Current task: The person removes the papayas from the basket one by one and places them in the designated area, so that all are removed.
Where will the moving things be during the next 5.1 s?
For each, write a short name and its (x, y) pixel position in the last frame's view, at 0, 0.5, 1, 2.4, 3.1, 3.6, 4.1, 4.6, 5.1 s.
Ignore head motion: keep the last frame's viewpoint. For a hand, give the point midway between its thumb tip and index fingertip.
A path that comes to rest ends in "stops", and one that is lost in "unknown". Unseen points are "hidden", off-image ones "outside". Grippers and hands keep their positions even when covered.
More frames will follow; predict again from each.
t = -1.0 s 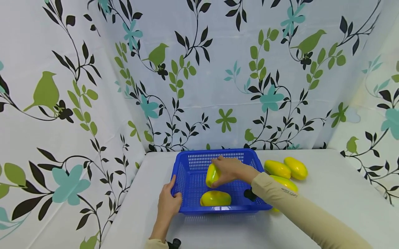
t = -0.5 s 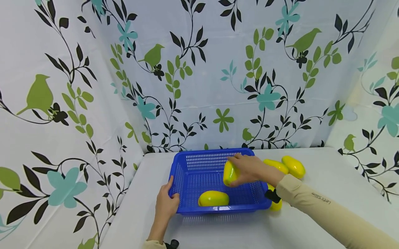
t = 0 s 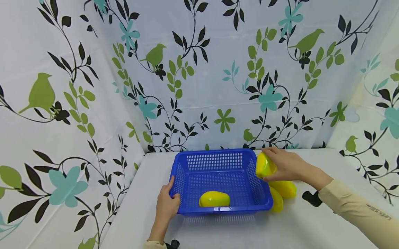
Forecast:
yellow-green papaya: (265, 167) (296, 172) (305, 181) (291, 190) (309, 202) stops
right hand: (259, 164) (288, 170) (298, 180) (282, 182) (264, 171) (238, 169) (222, 175) (212, 187) (208, 198)

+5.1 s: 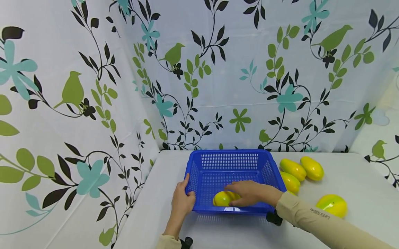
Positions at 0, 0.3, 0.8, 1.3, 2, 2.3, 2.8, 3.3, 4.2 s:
yellow-green papaya: (227, 199) (226, 199) (226, 198) (239, 188) (277, 182) (295, 188) (310, 209) (309, 212) (305, 211)
right hand: (223, 198) (222, 198) (222, 197) (235, 186) (275, 178) (293, 184) (307, 206) (307, 208) (300, 209)

